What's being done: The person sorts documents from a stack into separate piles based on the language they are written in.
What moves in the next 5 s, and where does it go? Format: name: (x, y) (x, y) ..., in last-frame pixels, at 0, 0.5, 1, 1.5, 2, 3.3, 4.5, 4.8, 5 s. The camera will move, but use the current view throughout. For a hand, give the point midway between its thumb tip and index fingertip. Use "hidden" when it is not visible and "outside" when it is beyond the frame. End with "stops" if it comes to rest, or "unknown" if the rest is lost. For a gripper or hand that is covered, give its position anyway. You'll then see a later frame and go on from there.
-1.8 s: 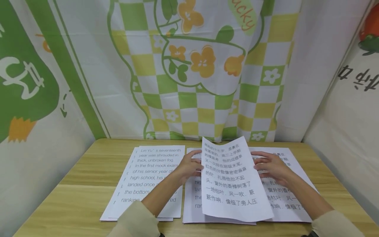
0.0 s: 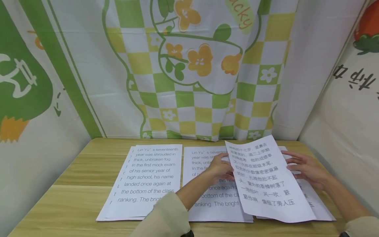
white sheet with Chinese text: (265, 178) (274, 179) (276, 179) stops
left hand: (224, 161) (233, 164) (238, 169) (238, 169) (238, 169) (201, 158) (180, 159) stops
right hand: (276, 158) (285, 159) (287, 162) (287, 166) (290, 165) (234, 159) stops

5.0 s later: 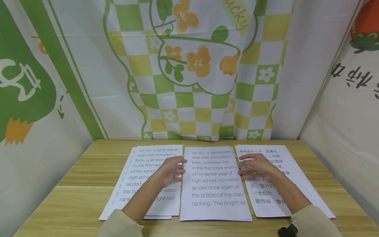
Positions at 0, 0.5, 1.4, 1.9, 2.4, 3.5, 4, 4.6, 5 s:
white sheet with English text: (213, 180) (214, 179) (212, 180) (213, 176) (217, 175) (215, 176) (208, 173) (194, 168) (186, 168)
left hand: (180, 159) (181, 159) (183, 156) (182, 155) (184, 155) (183, 157) (175, 153) (163, 148) (155, 148)
right hand: (233, 160) (233, 159) (230, 160) (231, 162) (234, 162) (234, 155) (228, 152) (215, 148) (208, 148)

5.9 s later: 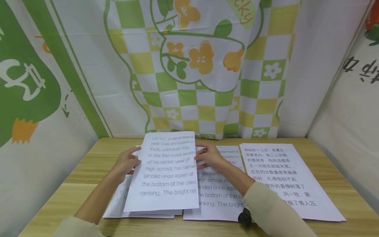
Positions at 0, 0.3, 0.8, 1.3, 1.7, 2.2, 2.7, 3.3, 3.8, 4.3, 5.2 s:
white sheet with English text: (166, 170) (162, 173) (158, 175) (154, 177) stops
left hand: (137, 153) (134, 156) (131, 158) (127, 160) (128, 161) (132, 159) (157, 154) (177, 159) (179, 159) stops
right hand: (190, 151) (186, 153) (182, 155) (179, 158) (179, 161) (184, 159) (201, 155) (225, 155) (236, 157) (240, 158) (241, 159)

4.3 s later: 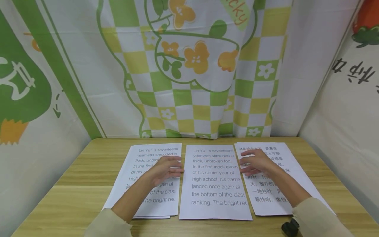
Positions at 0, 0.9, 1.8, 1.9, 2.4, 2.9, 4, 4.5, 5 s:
white sheet with English text: (213, 179) (213, 179) (215, 178) (215, 180) (215, 183) (214, 180) (215, 177) (206, 174) (181, 173)
left hand: (175, 161) (176, 160) (176, 159) (177, 159) (182, 164) (182, 162) (179, 159) (171, 155) (150, 155)
right hand: (235, 157) (235, 158) (235, 159) (234, 159) (233, 159) (232, 161) (231, 157) (224, 153) (203, 152)

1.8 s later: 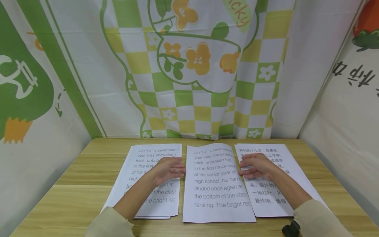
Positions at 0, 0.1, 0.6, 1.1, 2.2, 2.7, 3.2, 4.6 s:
white sheet with English text: (216, 179) (216, 181) (215, 184) (214, 181) (216, 178) (207, 175) (182, 173) (150, 181)
left hand: (177, 160) (178, 160) (183, 165) (182, 162) (180, 159) (172, 156) (151, 155) (121, 162)
right hand: (235, 160) (235, 160) (234, 160) (233, 162) (232, 158) (224, 154) (203, 153) (175, 163)

